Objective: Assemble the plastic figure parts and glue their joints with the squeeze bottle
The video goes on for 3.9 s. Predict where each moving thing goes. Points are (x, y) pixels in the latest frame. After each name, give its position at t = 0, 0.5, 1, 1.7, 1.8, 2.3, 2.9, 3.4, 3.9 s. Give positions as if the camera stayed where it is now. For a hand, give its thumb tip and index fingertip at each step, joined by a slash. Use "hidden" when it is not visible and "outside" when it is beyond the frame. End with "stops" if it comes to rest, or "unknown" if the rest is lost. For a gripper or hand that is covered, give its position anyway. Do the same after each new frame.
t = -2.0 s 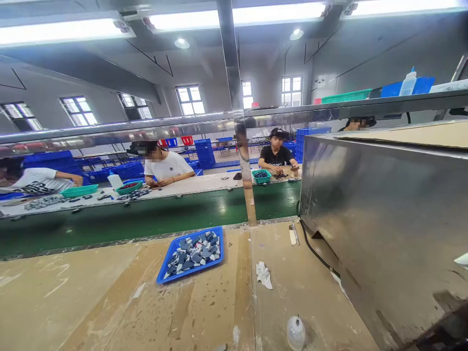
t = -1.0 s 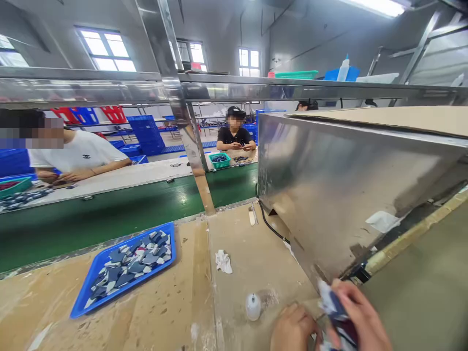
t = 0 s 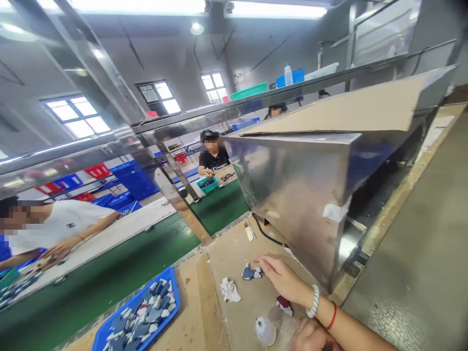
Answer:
grey, white and maroon plastic figure part: (284, 305) (291, 299) outside outside outside outside outside outside outside
grey and white plastic figure part: (287, 287) (270, 281) stops
left hand: (340, 340)/(333, 347) (337, 347)/outside outside outside outside outside outside outside outside
right hand: (260, 259)/(251, 263) (287, 311)/(286, 297) outside outside outside outside outside outside outside

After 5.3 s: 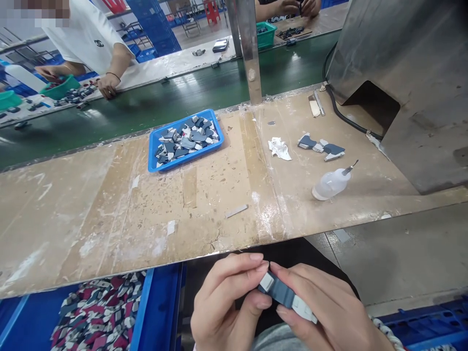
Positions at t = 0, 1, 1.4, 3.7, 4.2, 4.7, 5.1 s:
grey, white and maroon plastic figure part: (309, 143) (309, 143) (309, 143) (315, 140) (284, 243) (265, 277) (255, 294)
left hand: (265, 291)/(266, 275) (276, 294)/(279, 275) (270, 276)/(278, 270) (313, 146)/(310, 139) (269, 224)/(272, 193) (250, 296)/(237, 266) (239, 284)/(243, 280)
right hand: (280, 303)/(264, 270) (276, 311)/(264, 254) (283, 303)/(278, 241) unknown

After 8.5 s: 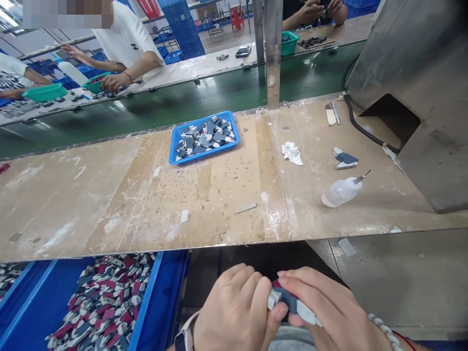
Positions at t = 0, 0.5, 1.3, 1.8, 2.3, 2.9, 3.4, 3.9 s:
grey, white and maroon plastic figure part: (290, 302) (289, 279) (290, 265) (264, 226) (266, 217) (269, 219) stops
left hand: (278, 301)/(274, 312) (285, 285)/(274, 289) (281, 270)/(279, 252) (258, 223)/(268, 212) (278, 226)/(271, 203) (285, 229)/(266, 210) (286, 224)/(272, 212) (285, 224)/(270, 209)
right hand: (296, 301)/(280, 287) (294, 289)/(280, 267) (292, 276)/(284, 251) (328, 256)/(324, 245) unknown

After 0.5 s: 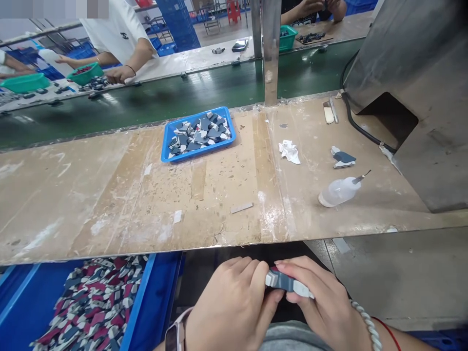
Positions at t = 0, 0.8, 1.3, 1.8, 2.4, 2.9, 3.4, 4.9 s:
grey, white and maroon plastic figure part: (286, 283) (287, 269) (260, 228) (262, 218) (265, 220) (268, 220) (267, 219) (273, 285)
left hand: (281, 290)/(270, 293) (278, 274)/(276, 255) (254, 224)/(265, 213) (275, 228)/(267, 203) (282, 230)/(262, 211) (283, 225)/(268, 213) (281, 225)/(266, 209) (262, 294)/(296, 261)
right hand: (291, 294)/(276, 271) (289, 280)/(281, 254) (325, 258)/(321, 247) unknown

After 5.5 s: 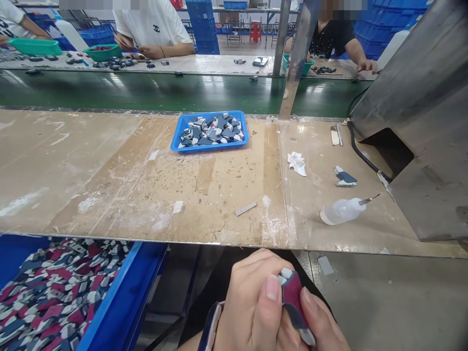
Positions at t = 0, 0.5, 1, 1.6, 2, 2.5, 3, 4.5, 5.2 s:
grey, white and maroon plastic figure part: (294, 302) (293, 289) (297, 293) (286, 281) (275, 287) (283, 310) (281, 301) (295, 322) (295, 341)
left hand: (279, 281)/(301, 303) (274, 252)/(276, 295) (290, 254)/(272, 296) (279, 238)/(264, 281) (293, 318)/(269, 299) outside/(280, 314) (291, 308)/(279, 307) (307, 339)/(294, 327) (297, 342)/(296, 350)

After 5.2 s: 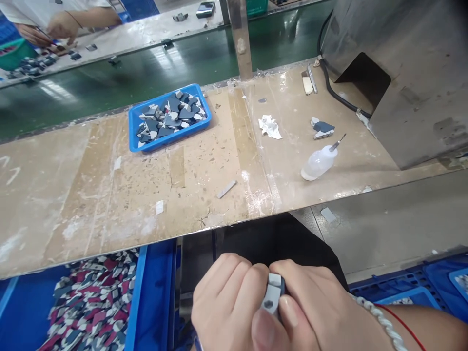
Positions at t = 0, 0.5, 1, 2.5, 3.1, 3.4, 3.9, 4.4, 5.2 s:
grey, white and maroon plastic figure part: (273, 295) (268, 281) (268, 279) (256, 303) (254, 294) (262, 257) (236, 209) (240, 188) (244, 193)
left hand: (262, 302)/(275, 302) (252, 284)/(268, 291) (250, 276)/(269, 290) (244, 226)/(277, 251) (251, 229)/(276, 257) (225, 257)/(235, 237) (230, 207)/(240, 200) (238, 196)/(237, 186) (232, 206)/(247, 202)
right hand: (285, 291)/(274, 307) (274, 283)/(271, 297) (274, 281)/(270, 296) (256, 320)/(246, 290) (256, 300)/(244, 283) (266, 262)/(251, 248) (306, 217)/(309, 201) (300, 177)/(306, 163) (339, 140)/(319, 159)

